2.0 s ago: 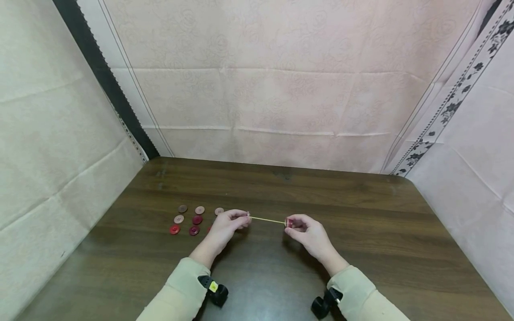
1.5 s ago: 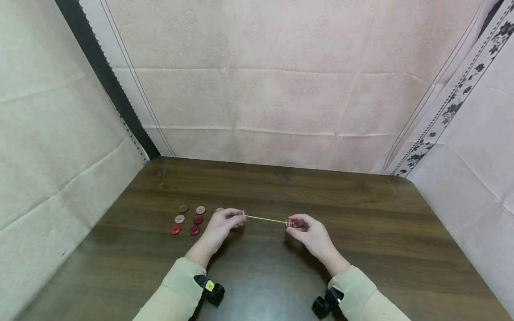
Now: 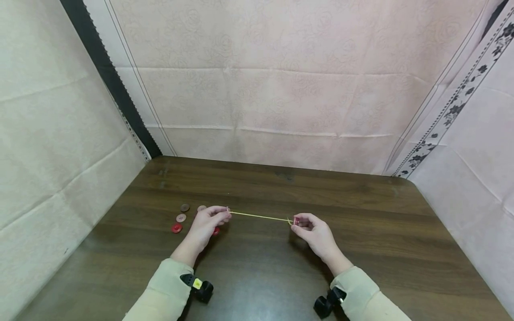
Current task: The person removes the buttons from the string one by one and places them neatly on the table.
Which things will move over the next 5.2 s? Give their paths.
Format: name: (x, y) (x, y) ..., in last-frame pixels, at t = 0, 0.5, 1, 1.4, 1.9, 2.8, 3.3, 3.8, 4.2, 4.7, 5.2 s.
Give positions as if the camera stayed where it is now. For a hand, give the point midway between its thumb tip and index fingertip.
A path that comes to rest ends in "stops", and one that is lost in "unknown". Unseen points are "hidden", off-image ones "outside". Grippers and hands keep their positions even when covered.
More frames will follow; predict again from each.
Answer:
yellow string: (262, 217) (261, 216) (260, 220) (266, 226) stops
pale pink button: (228, 210) (226, 210) (219, 208) (212, 210) (200, 212) (187, 220) (177, 228) (171, 235) (171, 237) (172, 237) hidden
left hand: (227, 212) (224, 211) (219, 209) (210, 211) (198, 213) (185, 219) (176, 229) (171, 236) (171, 237) (172, 237) (175, 233)

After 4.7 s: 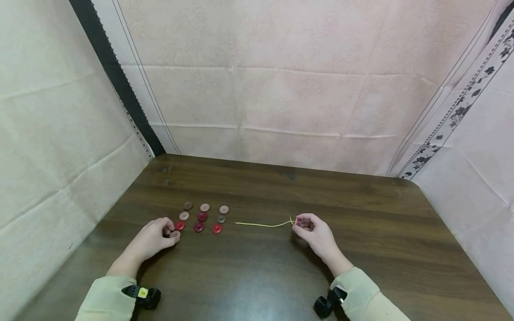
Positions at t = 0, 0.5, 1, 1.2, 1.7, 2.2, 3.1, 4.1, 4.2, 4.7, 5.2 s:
yellow string: (267, 226) (267, 226) (267, 226) (267, 226) (266, 226) (268, 226) (269, 226) (269, 225) (269, 225) (270, 226) (244, 224)
left hand: (175, 235) (178, 231) (192, 223) (199, 222) (222, 221) (240, 220) (261, 225) (279, 229) (281, 229) stops
right hand: (293, 224) (293, 224) (294, 224) (294, 225) (292, 227) (292, 227) (287, 230) (283, 231) stops

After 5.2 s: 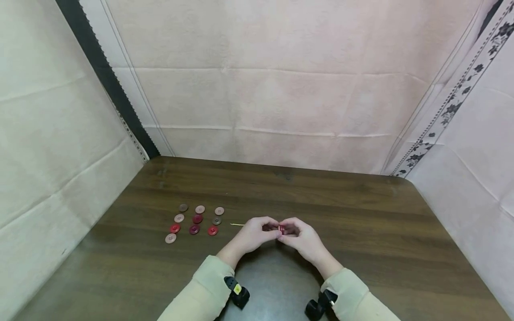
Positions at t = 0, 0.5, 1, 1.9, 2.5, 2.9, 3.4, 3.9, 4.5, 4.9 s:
yellow string: (239, 225) (239, 225) (275, 228) (270, 225) (268, 224) (266, 224) (263, 223) stops
pale pink button: hidden hidden (272, 226) (260, 223) (255, 222) (250, 221) (244, 220) (238, 219) (233, 219) (229, 219)
red button: hidden hidden (283, 228) (286, 226) (289, 226) (290, 226) (290, 226) (291, 224) stops
left hand: (280, 229) (279, 230) (273, 227) (262, 223) (255, 223) (251, 222) (244, 221) (238, 219) (232, 219) (228, 219)
right hand: (277, 231) (276, 231) (278, 229) (283, 228) (286, 228) stops

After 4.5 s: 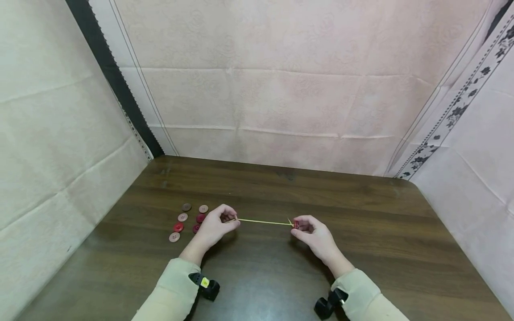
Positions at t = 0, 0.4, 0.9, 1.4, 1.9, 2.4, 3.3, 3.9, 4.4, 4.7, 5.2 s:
pale pink button: (236, 218) (232, 219) (229, 219) (227, 219) (222, 220) (216, 220) (196, 226) (192, 234) (192, 236) (193, 238) hidden
left hand: (236, 219) (232, 219) (228, 220) (226, 222) (221, 222) (214, 221) (195, 227) (193, 235) (193, 238) (194, 239) (197, 235)

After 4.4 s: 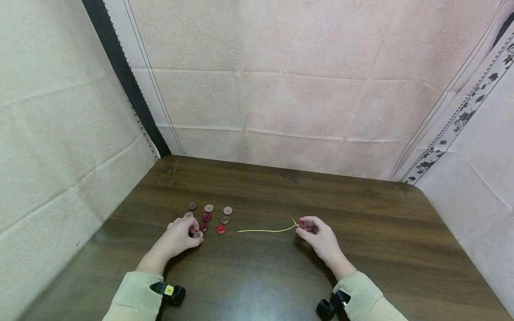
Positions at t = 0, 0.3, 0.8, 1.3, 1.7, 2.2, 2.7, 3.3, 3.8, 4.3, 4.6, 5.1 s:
yellow string: (269, 231) (269, 231) (269, 231) (269, 231) (269, 231) (270, 231) (272, 231) (274, 231) (248, 230) stops
red button: (301, 225) (301, 225) (301, 226) (300, 226) (298, 227) (297, 228) (296, 230) (294, 230) (292, 232) stops
left hand: (198, 237) (199, 237) (203, 233) (218, 228) (238, 228) (257, 228) (269, 229) (281, 232) (289, 233) stops
right hand: (296, 226) (296, 227) (296, 227) (296, 228) (295, 230) (292, 231) (290, 232) (291, 232) (288, 233) stops

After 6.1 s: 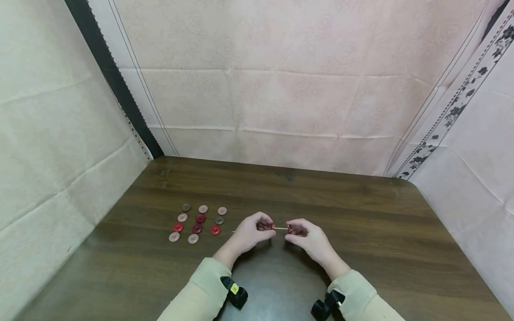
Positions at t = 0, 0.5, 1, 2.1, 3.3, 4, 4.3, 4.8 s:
yellow string: (279, 228) (276, 227) (271, 225) (265, 223) (261, 224) (262, 233) stops
red button: (272, 226) (266, 225) (259, 224) (240, 220) (226, 219) (219, 220) (217, 223) (212, 233)
left hand: (272, 228) (265, 226) (258, 225) (240, 222) (224, 221) (218, 222) (216, 226) (214, 235)

